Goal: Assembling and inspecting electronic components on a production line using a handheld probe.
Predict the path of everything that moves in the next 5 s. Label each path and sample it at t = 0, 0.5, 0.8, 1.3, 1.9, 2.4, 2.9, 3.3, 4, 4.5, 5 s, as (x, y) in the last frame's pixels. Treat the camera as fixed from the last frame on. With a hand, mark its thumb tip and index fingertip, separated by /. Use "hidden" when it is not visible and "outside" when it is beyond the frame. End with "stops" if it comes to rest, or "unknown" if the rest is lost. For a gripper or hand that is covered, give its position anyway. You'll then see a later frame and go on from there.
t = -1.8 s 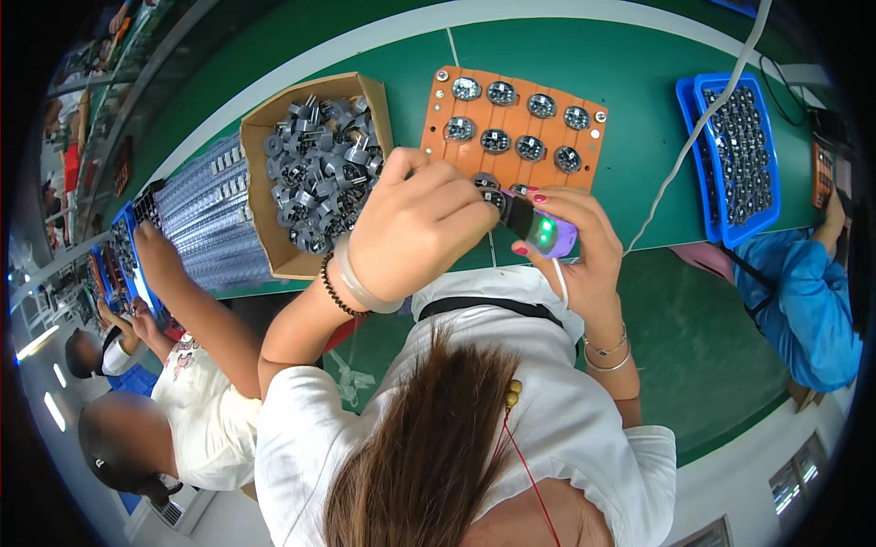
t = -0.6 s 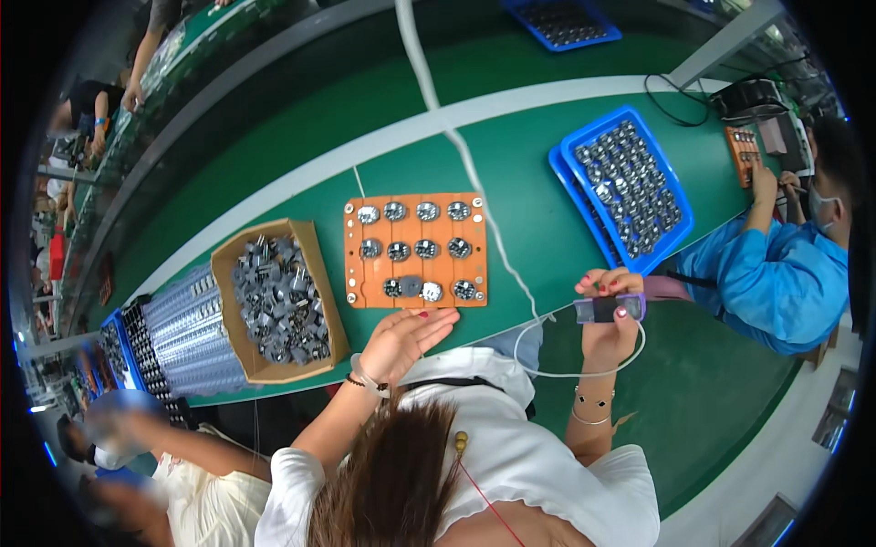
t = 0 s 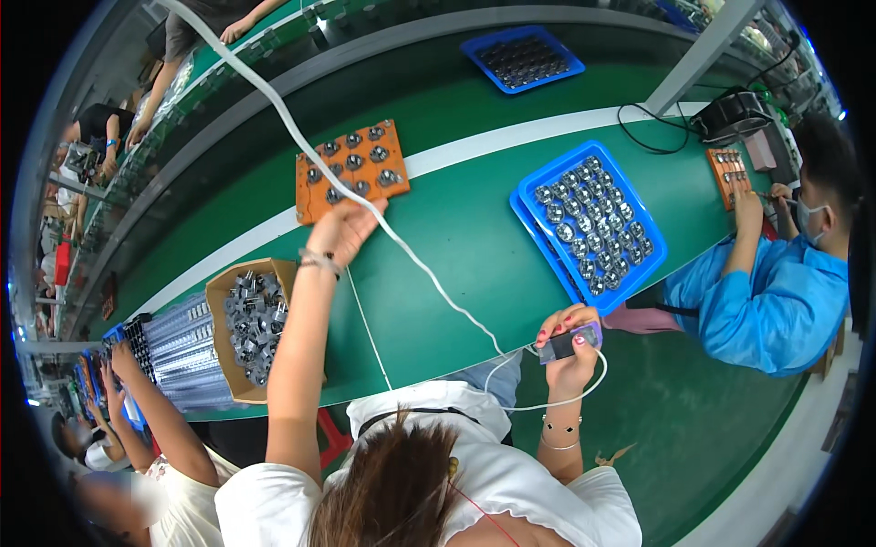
orange fixture board with components: (350, 170) (300, 139) stops
purple handheld tester with white cable: (569, 343) (563, 333) (561, 337) (534, 353) (476, 375) (487, 335) (517, 372) (508, 355) (485, 249) (502, 264) (382, 294)
blue tray of round components: (521, 59) (521, 59) (506, 54) (498, 71) (461, 133) (426, 237) (405, 308) (417, 285) (386, 302) stops
left hand: (354, 204)/(367, 203) (370, 137)/(374, 132) (457, 103)/(464, 87) (447, 110)/(449, 104) (437, 175)/(436, 169) (465, 277)/(460, 262) (425, 258)/(404, 254) (371, 239)/(372, 223) (359, 344)/(348, 294) (346, 290)/(345, 285) (342, 312)/(339, 303)
right hand: (578, 335)/(569, 324) (568, 327)/(558, 319) (559, 332)/(549, 326) (522, 350)/(518, 341) (458, 386)/(451, 376) (472, 326)/(480, 294) (506, 360)/(515, 331) (495, 343)/(519, 309) (470, 265)/(460, 228) (487, 283)/(483, 238) (376, 318)/(368, 275)

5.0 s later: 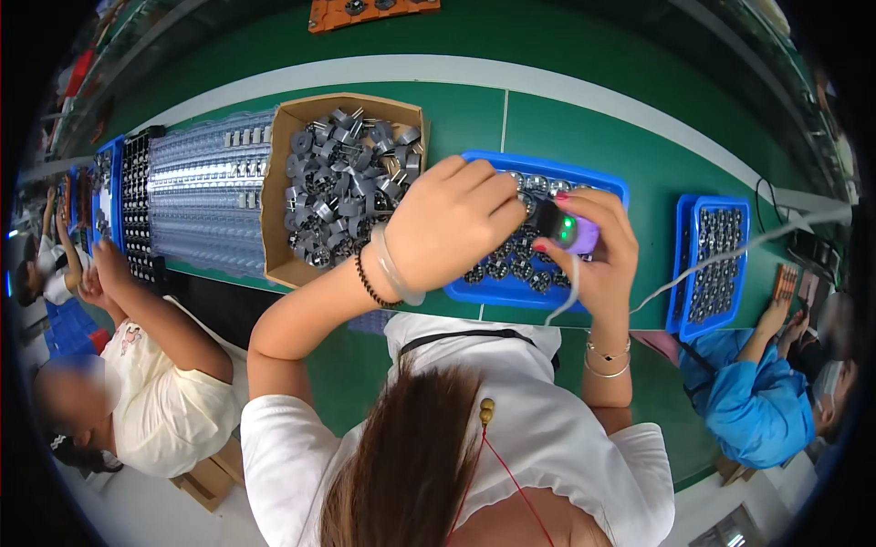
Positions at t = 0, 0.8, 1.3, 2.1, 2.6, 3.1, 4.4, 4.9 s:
purple handheld tester with white cable: (567, 228) (587, 218) (576, 212) (606, 213) (596, 213) (639, 214) (657, 223) (642, 227)
left hand: (496, 219)/(504, 208) (477, 192)/(476, 188) (507, 205)/(519, 197) (503, 195)/(502, 195) (540, 208)/(548, 203) (531, 198)/(528, 196) (557, 202)/(551, 198) (576, 209)/(577, 206)
right hand: (537, 247)/(566, 201) (559, 237)/(588, 195) (553, 226)/(573, 186) (581, 228)/(610, 191) (572, 227)/(595, 190) (618, 224)/(647, 195) (634, 233)/(668, 205) (618, 237)/(648, 208)

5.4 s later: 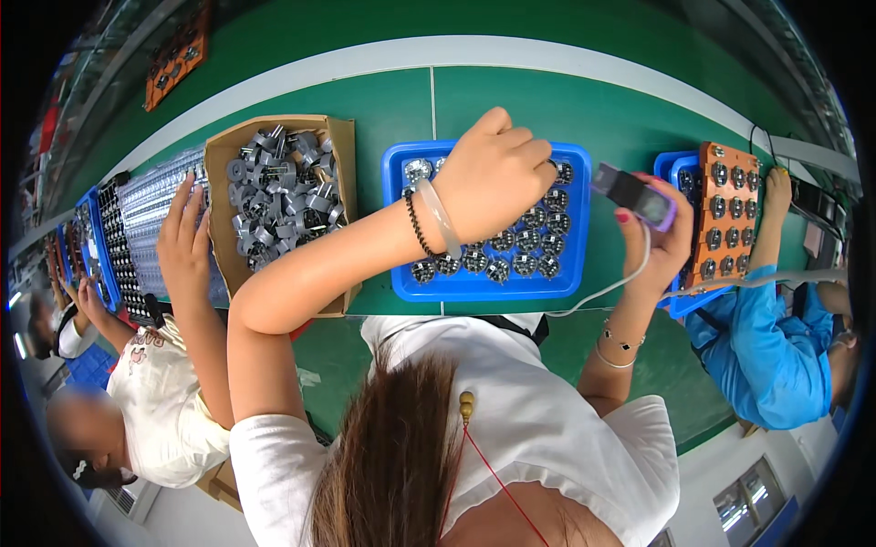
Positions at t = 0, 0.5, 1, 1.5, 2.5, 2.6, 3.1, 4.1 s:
purple handheld tester with white cable: (637, 198) (625, 204) (650, 202) (618, 224) (612, 226) (611, 228) (642, 241) (652, 250)
left hand: (538, 187)/(531, 182) (556, 191)/(550, 190) (559, 192)/(556, 182) (555, 219)/(553, 207) (568, 219)/(565, 212) (568, 223)/(566, 216) (549, 204)/(543, 205) (555, 238)/(549, 232)
right hand: (608, 209)/(646, 179) (603, 215)/(632, 182) (621, 216)/(657, 185) (595, 239)/(622, 203) (587, 240)/(618, 204) (587, 240)/(616, 205) (621, 253)/(655, 223) (622, 262)/(661, 235)

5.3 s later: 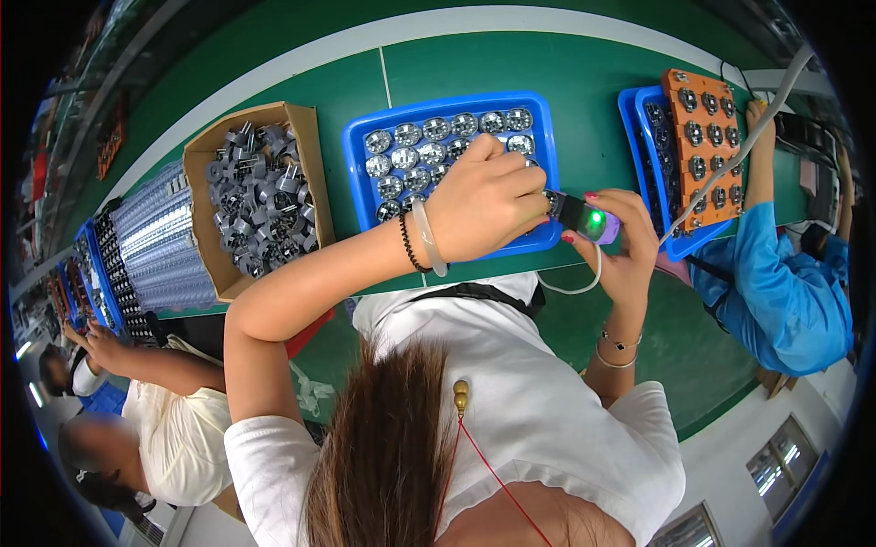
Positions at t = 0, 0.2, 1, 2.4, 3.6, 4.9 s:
purple handheld tester with white cable: (587, 219) (588, 217) (607, 224) (594, 234) (579, 223) (569, 196)
round circuit component: (547, 204) (550, 203) (527, 222) stops
left hand: (536, 226)/(528, 214) (540, 225)/(528, 216) (521, 211)/(514, 204) (509, 240)/(510, 222) (502, 219)/(499, 210) (505, 201)/(508, 191)
right hand: (562, 238)/(590, 198) (562, 235)/(591, 194) (585, 240)/(620, 204) (571, 253)/(604, 213) (556, 242)/(583, 199) (547, 219)/(572, 176)

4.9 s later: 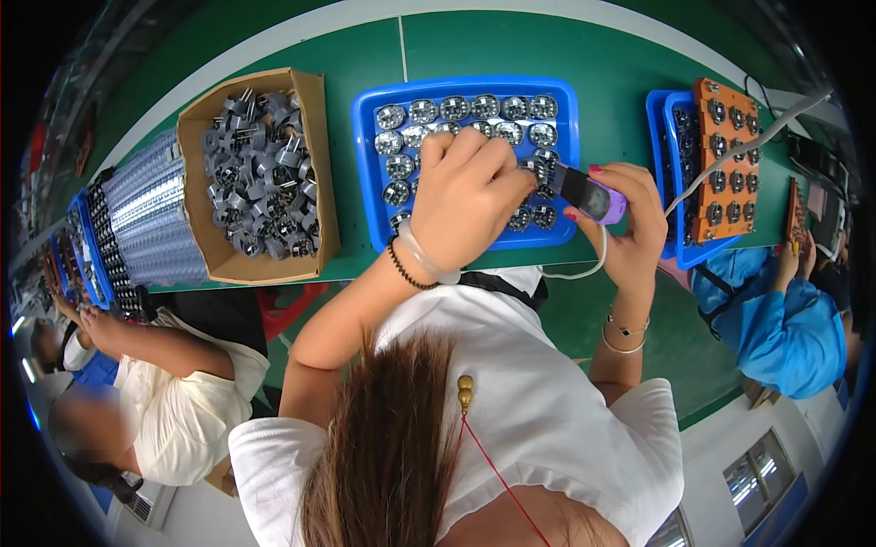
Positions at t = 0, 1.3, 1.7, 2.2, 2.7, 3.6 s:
purple handheld tester with white cable: (590, 194) (584, 175) (626, 173) (576, 169) (555, 164) (559, 182)
round circuit component: hidden (536, 153) (518, 169) (516, 168) hidden hidden
left hand: (520, 191)/(525, 181) (527, 177)/(533, 165) (517, 163)/(521, 153) (483, 148)/(481, 136) (496, 167)/(493, 155) (496, 190)/(494, 178)
right hand: (563, 215)/(595, 174) (558, 191)/(585, 151) (588, 189)/(634, 154) (551, 189)/(581, 146) (529, 182)/(557, 138) (536, 201)/(560, 158)

